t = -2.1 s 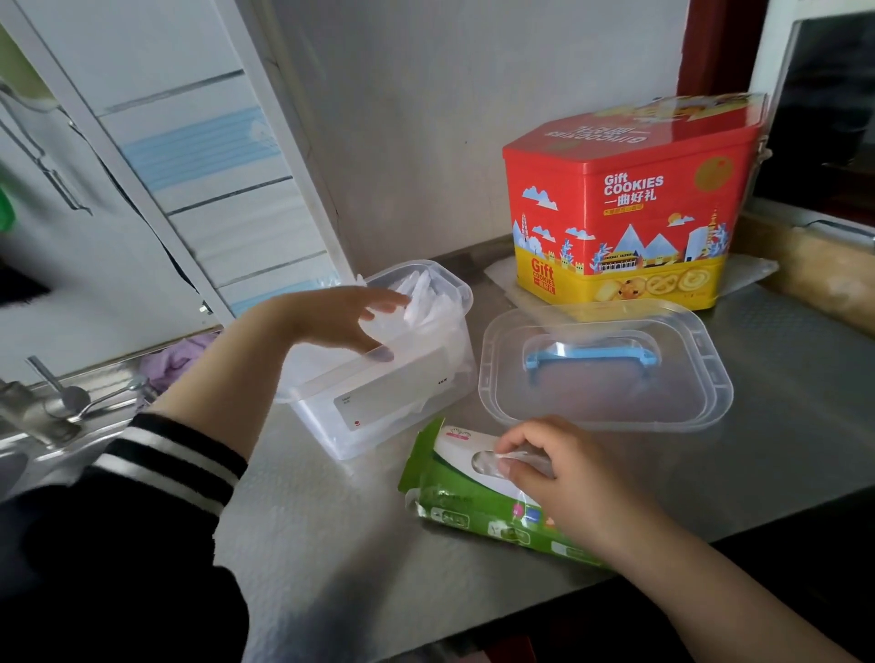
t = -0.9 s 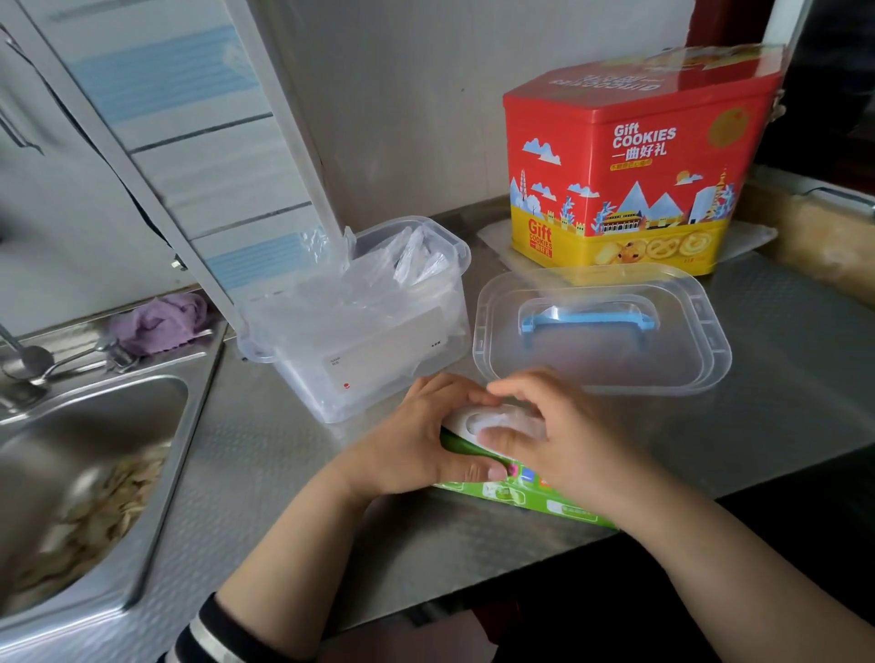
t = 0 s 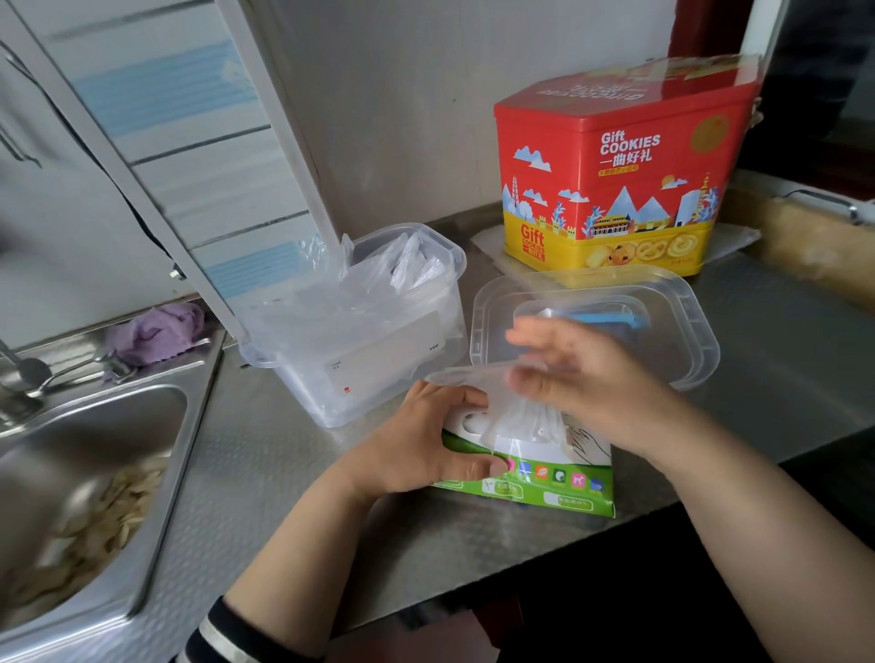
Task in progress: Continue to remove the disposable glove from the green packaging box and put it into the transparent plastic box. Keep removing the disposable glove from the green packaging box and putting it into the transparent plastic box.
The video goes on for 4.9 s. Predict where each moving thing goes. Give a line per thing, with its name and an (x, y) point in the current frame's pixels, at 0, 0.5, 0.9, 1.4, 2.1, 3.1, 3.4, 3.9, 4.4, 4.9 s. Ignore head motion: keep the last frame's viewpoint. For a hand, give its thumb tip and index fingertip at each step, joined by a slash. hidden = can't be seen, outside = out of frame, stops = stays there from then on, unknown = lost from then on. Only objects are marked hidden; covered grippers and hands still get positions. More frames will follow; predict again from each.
green glove packaging box: (522, 462) (525, 456) (531, 454) (517, 444) (517, 444) (517, 444) (517, 444) (517, 444) (529, 452) (526, 449)
clear disposable glove: (511, 399) (524, 385) (540, 342) (480, 195) (368, 247) (367, 275) (384, 286) (375, 297) stops
clear disposable glove: hidden hidden hidden hidden hidden hidden hidden (525, 426) (497, 425) (501, 417)
left hand: (507, 467)/(494, 411) (508, 467)/(492, 416) (517, 467)/(499, 402) (301, 182)/(408, 259) (301, 214)/(312, 213) (326, 284)/(324, 288) (385, 278)/(401, 327) (375, 346)/(385, 339) (513, 438)/(482, 393) (517, 436)/(484, 386)
right hand: (494, 377)/(496, 342) (524, 363)/(515, 360) (536, 295)/(523, 292) (508, 150)/(513, 205) (398, 303)/(392, 222) (412, 310)/(406, 304) (416, 333)/(417, 319) (481, 360)/(488, 351) (492, 425)/(500, 432) (489, 397)/(497, 406)

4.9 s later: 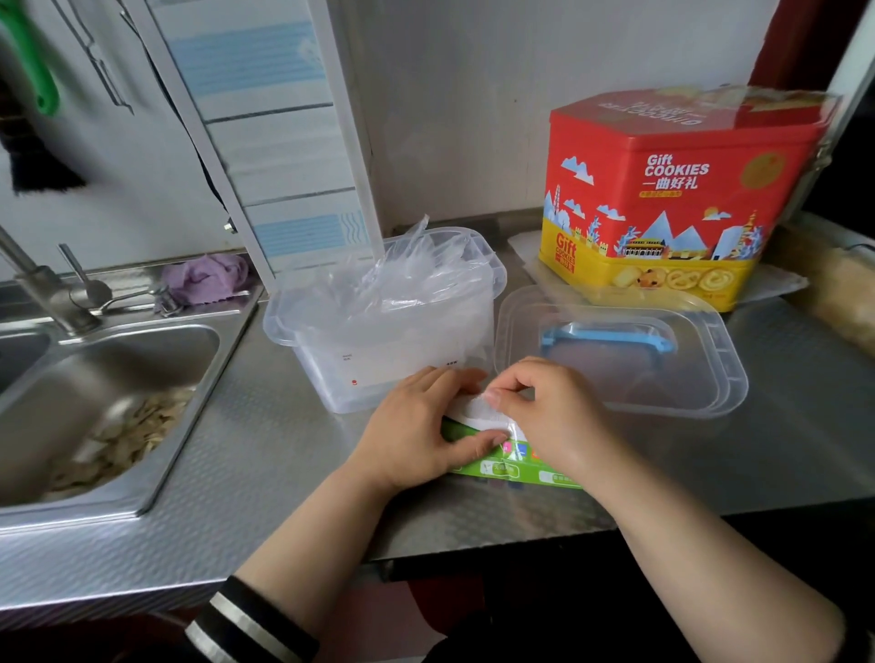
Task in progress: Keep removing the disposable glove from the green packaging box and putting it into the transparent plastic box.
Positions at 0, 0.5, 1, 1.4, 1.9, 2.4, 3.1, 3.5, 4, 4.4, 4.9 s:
green glove packaging box: (511, 447) (516, 444) (519, 439) (524, 445) (494, 454) (486, 445) (480, 447) (488, 442) stops
clear disposable glove: (489, 410) (497, 390) (493, 367) (494, 369) (505, 378) (496, 362) (469, 344) (415, 230) (398, 257) (390, 275) (399, 275)
left hand: (503, 431)/(483, 380) (501, 432)/(480, 385) (502, 431)/(483, 388) (520, 448)/(507, 377) (483, 310)/(490, 342) (472, 288)/(488, 294) (428, 278)/(430, 268) (334, 111)/(367, 132) (294, 242)/(297, 238) (294, 269)/(287, 234) (369, 266)/(393, 249)
right hand: (484, 391)/(488, 400) (524, 356)/(519, 357) (510, 357)/(511, 366) (507, 361)/(506, 364) (471, 435)/(519, 347) (480, 454)/(526, 342) (476, 460)/(520, 357) (484, 464)/(520, 354) stops

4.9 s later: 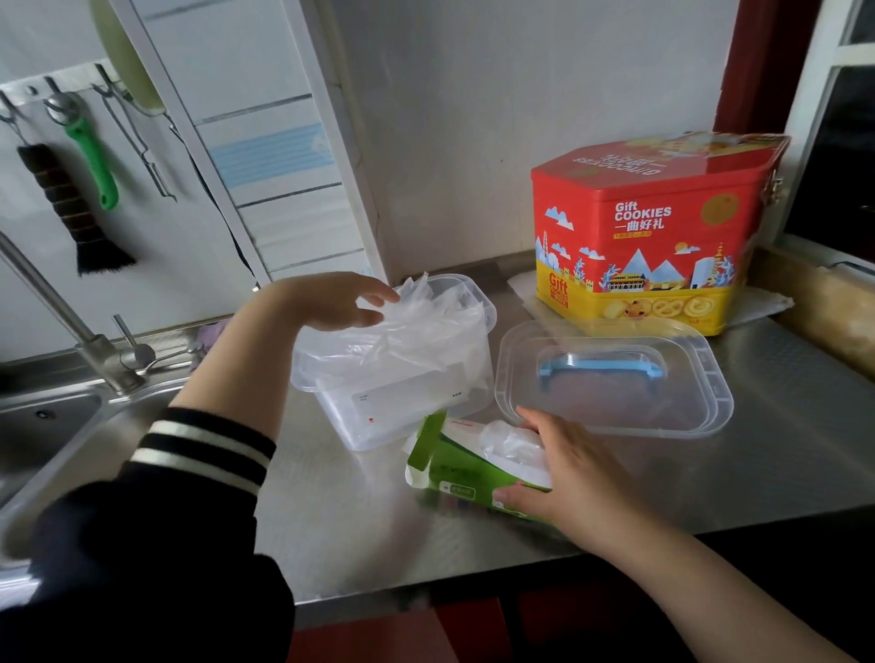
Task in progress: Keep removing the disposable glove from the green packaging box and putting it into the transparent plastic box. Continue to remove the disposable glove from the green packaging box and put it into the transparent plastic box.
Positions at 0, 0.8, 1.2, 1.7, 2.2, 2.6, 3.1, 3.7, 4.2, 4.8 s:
green glove packaging box: (489, 466) (490, 466) (490, 464) (488, 464) (519, 488) (523, 485) (515, 488) (522, 488) (528, 486) (534, 481)
clear disposable glove: (402, 323) (427, 311) (431, 316) (413, 329) (397, 341) stops
clear disposable glove: hidden hidden hidden hidden (519, 460) (498, 442) (496, 440) (499, 432) (510, 399) (546, 392)
left hand: (376, 317)/(397, 300) (402, 305)/(404, 318) (448, 348)/(448, 318) (420, 326)/(424, 319) (519, 454)/(507, 389) (524, 490)/(506, 421) (525, 477)/(491, 406) (527, 477)/(492, 410) (532, 478)/(498, 420) (527, 477)/(497, 418)
right hand: (488, 488)/(513, 392) (487, 487)/(510, 397) (489, 484)/(512, 396) (489, 483)/(511, 400) (502, 426)/(505, 441) (504, 409)/(504, 422) (477, 435)/(482, 438) (487, 415)/(492, 412) (538, 342)/(517, 351) (592, 378)/(578, 373)

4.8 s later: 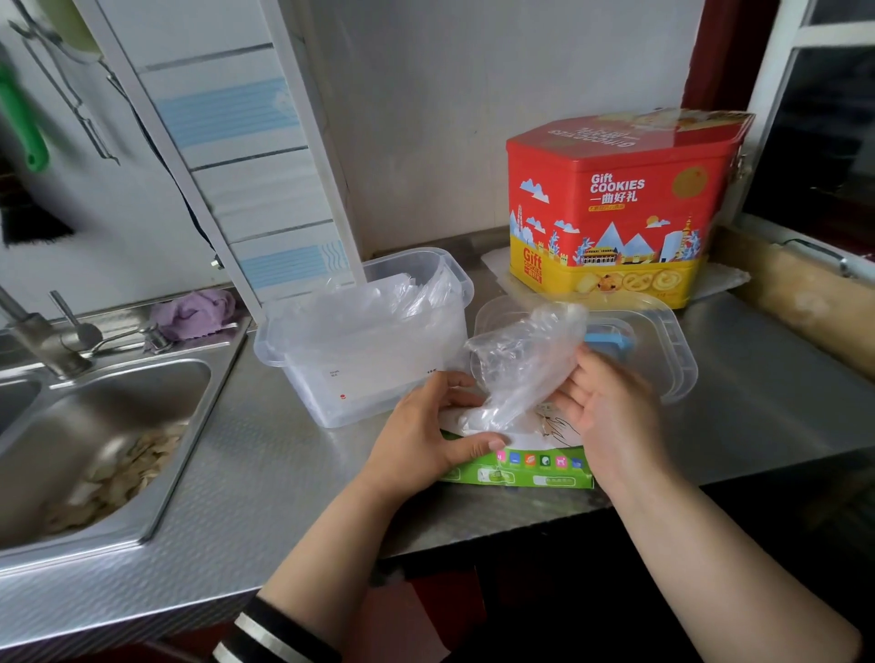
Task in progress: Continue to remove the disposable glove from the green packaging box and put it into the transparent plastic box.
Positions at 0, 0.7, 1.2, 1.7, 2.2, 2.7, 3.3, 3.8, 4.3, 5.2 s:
green glove packaging box: (515, 448) (504, 452) (504, 452) (492, 447) (491, 450) (491, 447) (487, 438) (486, 439) (488, 439) (523, 460)
clear disposable glove: (525, 362) (513, 366) (487, 379) (477, 372) (470, 370) (412, 284) (370, 236) (374, 306) (381, 299) (381, 299)
clear disposable glove: hidden hidden hidden hidden hidden hidden (456, 413) (456, 413) (461, 406) (514, 362)
left hand: (507, 447)/(477, 390) (447, 358)/(442, 334) (530, 328)/(476, 348) (486, 312)/(467, 345) (460, 304)/(467, 323) (365, 164)/(385, 181) (278, 218)/(296, 214) (295, 313)/(306, 314) (403, 240)/(405, 236) (510, 397)/(486, 366)
right hand: (570, 348)/(557, 343) (581, 333)/(572, 328) (487, 352)/(504, 321) (467, 408)/(505, 326) (464, 428)/(504, 332) (463, 432)/(494, 340) (459, 434)/(494, 339) (459, 435)/(495, 340) (453, 429)/(477, 369) (559, 338)/(538, 340)

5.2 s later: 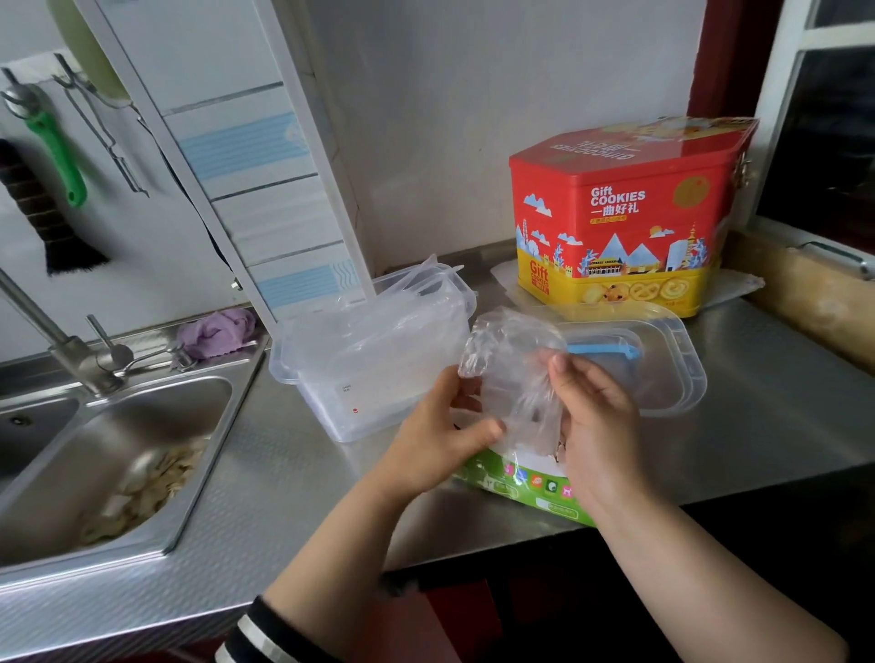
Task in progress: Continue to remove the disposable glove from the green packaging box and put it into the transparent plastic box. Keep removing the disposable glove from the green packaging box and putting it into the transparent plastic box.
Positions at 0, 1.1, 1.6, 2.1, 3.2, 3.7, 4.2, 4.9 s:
green glove packaging box: (522, 473) (509, 462) (509, 462) (509, 462) (509, 462) (509, 462) (496, 451) (488, 453)
clear disposable glove: (513, 376) (519, 368) (513, 379) (492, 379) (494, 365) (489, 369) (413, 250) (379, 310)
left hand: (510, 410)/(489, 379) (526, 367)/(480, 305) (471, 353)/(475, 354) (450, 369)/(464, 324) (456, 377)/(431, 294) (511, 308)/(474, 327) (371, 177)/(398, 176) (309, 311)/(308, 284)
right hand: (553, 353)/(536, 353) (533, 361)/(531, 368) (549, 349)/(539, 357) (571, 332)/(543, 349) (543, 275)/(528, 260) (498, 349)/(544, 281) (474, 466)/(503, 352) (474, 465)/(498, 356)

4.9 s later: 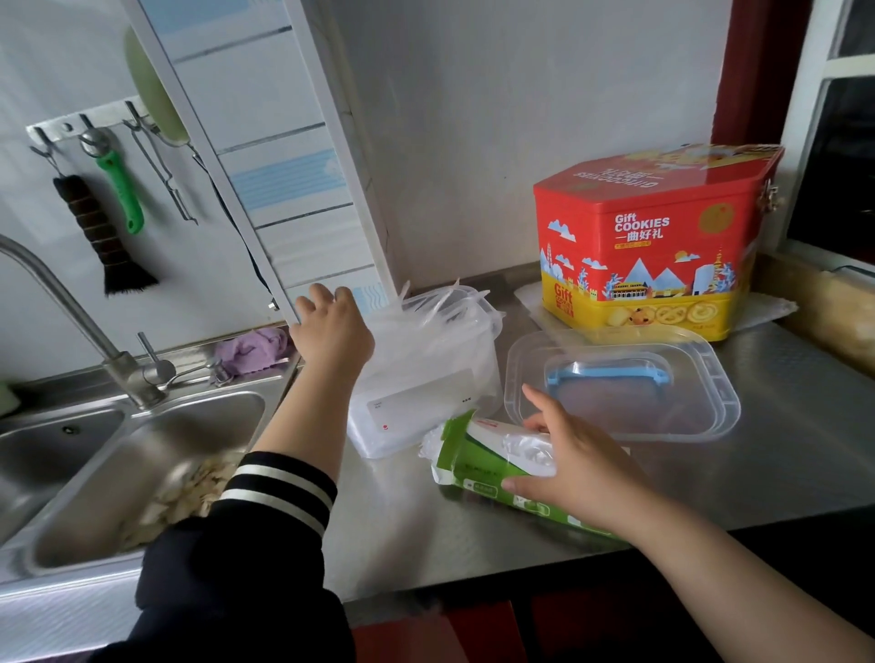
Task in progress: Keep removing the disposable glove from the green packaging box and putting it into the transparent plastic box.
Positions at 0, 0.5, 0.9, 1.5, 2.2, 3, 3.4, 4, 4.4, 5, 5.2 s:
green glove packaging box: (514, 473) (519, 472) (544, 485) (543, 482) (545, 479) (528, 484) (517, 479) (517, 473) stops
clear disposable glove: (526, 448) (526, 448) (539, 455) (538, 442) (531, 410) (530, 407) (510, 418) (461, 345) (390, 230) (412, 323) (414, 323)
left hand: (342, 332)/(342, 306) (347, 322)/(378, 291) (536, 448)/(531, 414) (548, 477)/(515, 405) (549, 478)/(510, 405) (438, 320)/(535, 394) (508, 366)/(486, 397) (430, 253)/(440, 262) (300, 256)/(313, 244) (316, 328)/(298, 299) (309, 330)/(294, 306)
right hand: (500, 485)/(523, 378) (498, 465)/(517, 399) (512, 442)/(518, 442) (532, 407)/(534, 415) (547, 379)/(545, 381) (571, 382)/(539, 401) (488, 459)/(520, 384) (507, 475)/(536, 380) (505, 475)/(530, 385) stops

